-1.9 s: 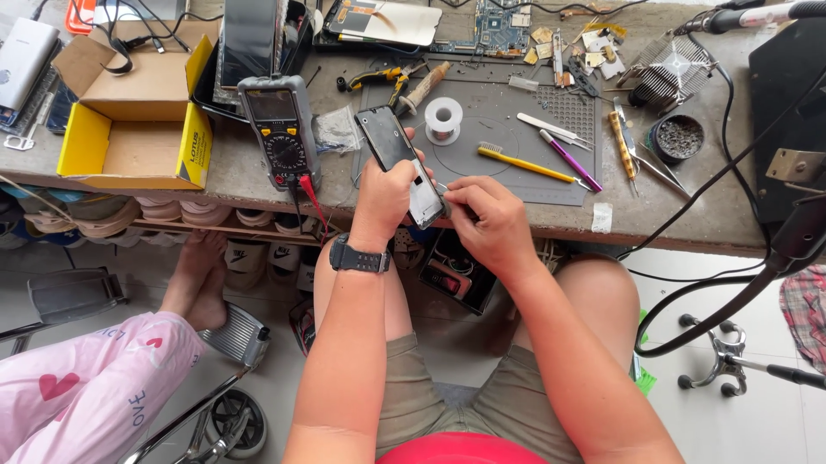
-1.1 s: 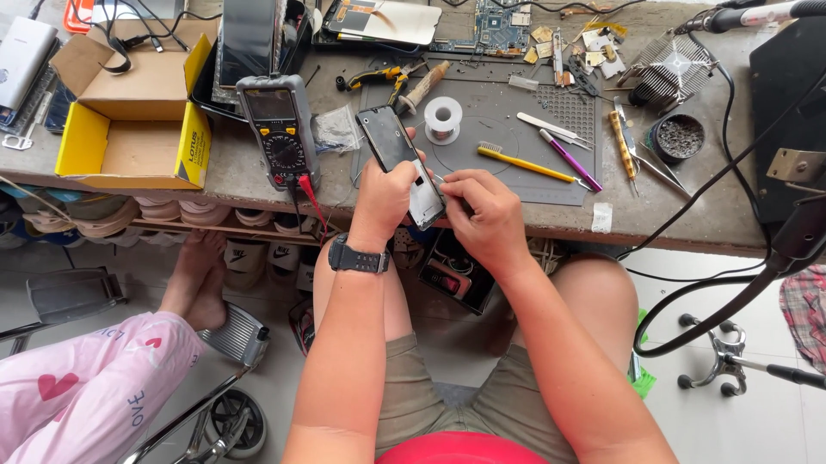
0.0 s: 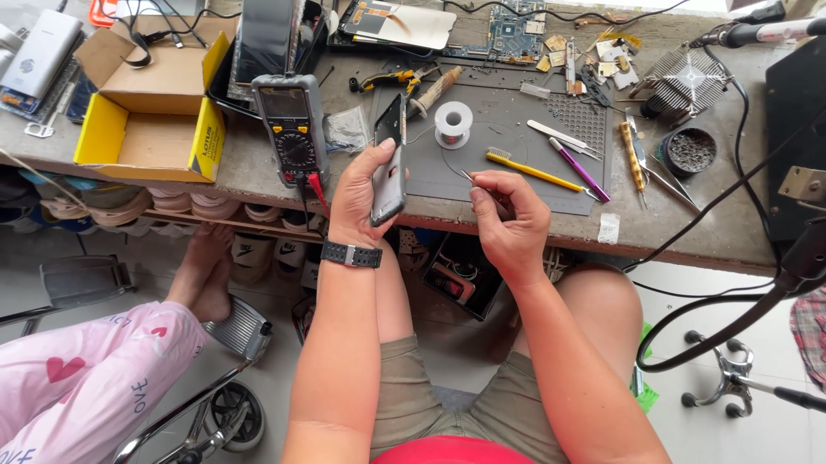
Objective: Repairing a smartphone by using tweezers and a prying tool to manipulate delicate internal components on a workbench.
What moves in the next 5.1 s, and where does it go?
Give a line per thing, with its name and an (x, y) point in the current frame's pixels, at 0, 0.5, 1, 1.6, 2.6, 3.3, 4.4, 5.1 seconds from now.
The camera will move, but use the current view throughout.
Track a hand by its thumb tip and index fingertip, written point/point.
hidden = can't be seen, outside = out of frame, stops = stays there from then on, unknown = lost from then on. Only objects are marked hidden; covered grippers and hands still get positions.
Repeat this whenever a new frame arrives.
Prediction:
opened black smartphone: (388, 162) (380, 158) (391, 161) (408, 169) (408, 150) stops
curved metal tweezers: (485, 191) (477, 195) (474, 195) (486, 179) (451, 202) (447, 197) stops
left hand: (392, 145)/(389, 139) (378, 139)/(393, 128) (391, 143)/(409, 120) (421, 156)/(399, 118) (394, 141)/(395, 110) (400, 140)/(395, 107) (397, 139)/(393, 108) (397, 139)/(399, 112)
right hand: (476, 188)/(478, 181) (467, 193)/(469, 187) (468, 192)/(468, 187) (486, 187)/(481, 178) (455, 203)/(452, 200) (457, 196)/(452, 198) stops

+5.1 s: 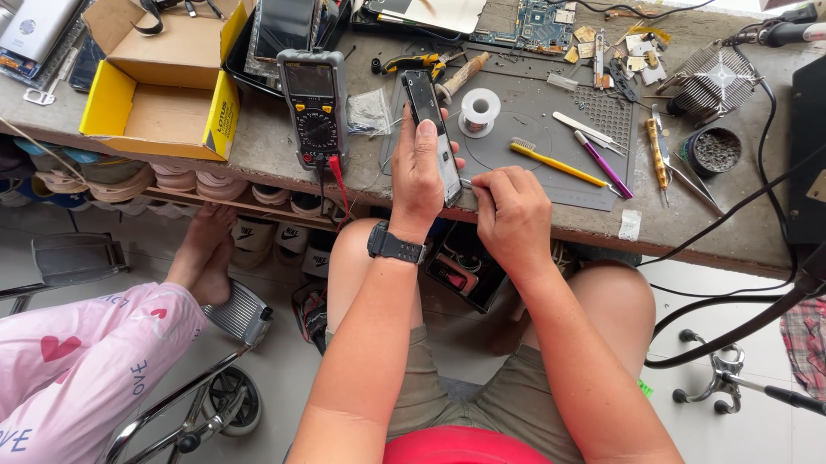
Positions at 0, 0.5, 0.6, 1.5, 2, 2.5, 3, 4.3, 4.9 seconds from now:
curved metal tweezers: (474, 186) (473, 184) (473, 185) (475, 185) (478, 182) (473, 182) (472, 182) (462, 212) (479, 214)
left hand: (426, 124)/(427, 96) (421, 124)/(426, 98) (421, 124)/(425, 97) (420, 125)/(428, 102) (421, 125)/(431, 104) (425, 126)/(430, 101) (421, 124)/(428, 101) (396, 121)/(426, 107) (398, 127)/(419, 103)
right hand: (478, 183)/(477, 184) (480, 185)/(478, 185) (481, 184)/(479, 184) (482, 183)/(480, 184) (484, 181)/(481, 183) (478, 186)/(477, 184) (479, 182)/(478, 184) (459, 218)/(449, 204) (476, 227)/(470, 206)

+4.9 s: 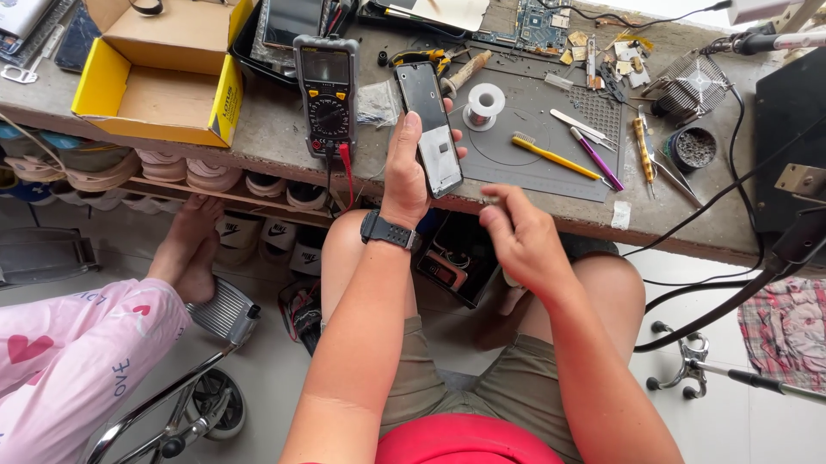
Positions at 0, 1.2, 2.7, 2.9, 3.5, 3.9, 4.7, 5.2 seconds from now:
curved metal tweezers: (490, 201) (483, 181) (493, 187) (491, 185) (485, 179) (494, 186) stops
left hand: (412, 116)/(431, 94) (439, 130)/(425, 94) (431, 119)/(428, 91) stops
right hand: (488, 213)/(482, 193) (487, 187)/(485, 186) (488, 182)/(487, 183) (487, 181)/(486, 183) (486, 176)/(486, 181) (491, 183)/(489, 184) stops

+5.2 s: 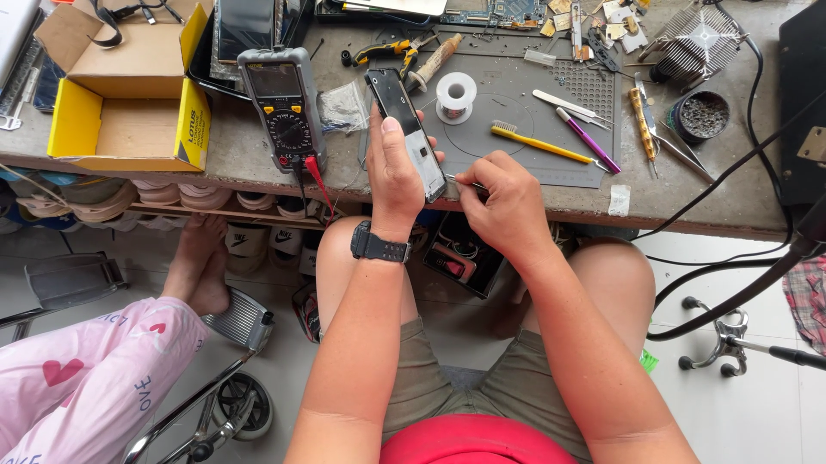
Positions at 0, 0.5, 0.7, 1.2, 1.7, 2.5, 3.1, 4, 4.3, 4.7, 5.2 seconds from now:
curved metal tweezers: (469, 184) (467, 184) (465, 181) (460, 180) (460, 179) (458, 178) (467, 174) (485, 159) (486, 182) (435, 242) (459, 156)
right hand: (466, 183)/(465, 185) (466, 183)/(465, 185) (461, 175)/(461, 181) (460, 179)/(461, 182) (460, 177)/(461, 182) (460, 176)/(459, 179) (464, 172)/(462, 173) (488, 160)/(484, 152) (492, 177)/(486, 176) (429, 271)/(417, 248) (480, 173)/(461, 159)

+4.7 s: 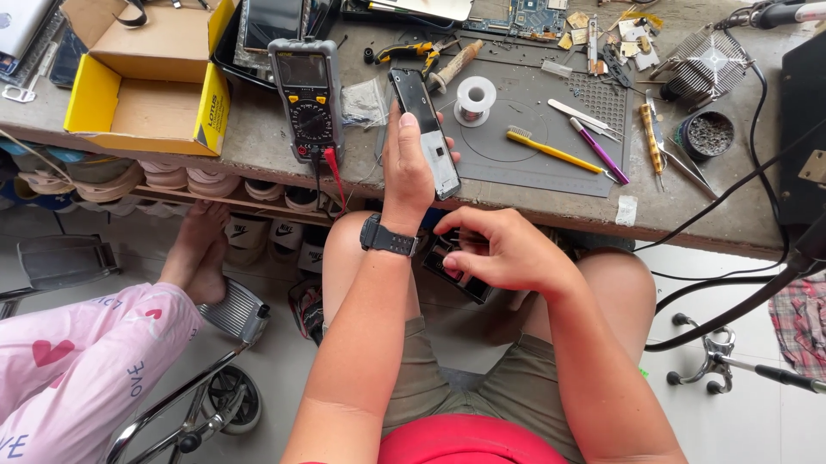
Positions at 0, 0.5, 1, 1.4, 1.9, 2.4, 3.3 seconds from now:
curved metal tweezers: (452, 237) (479, 155) (482, 182) (480, 180) (472, 174) stops
left hand: (406, 119)/(415, 94) (412, 122)/(417, 93) (411, 125)/(428, 107) (410, 125)/(431, 110) (413, 124)/(429, 106) (413, 124)/(419, 99) (412, 126)/(414, 97)
right hand: (445, 266)/(434, 242) (498, 174)/(481, 159) (481, 178)/(471, 171) (482, 179)/(472, 173) (477, 176)/(466, 169) stops

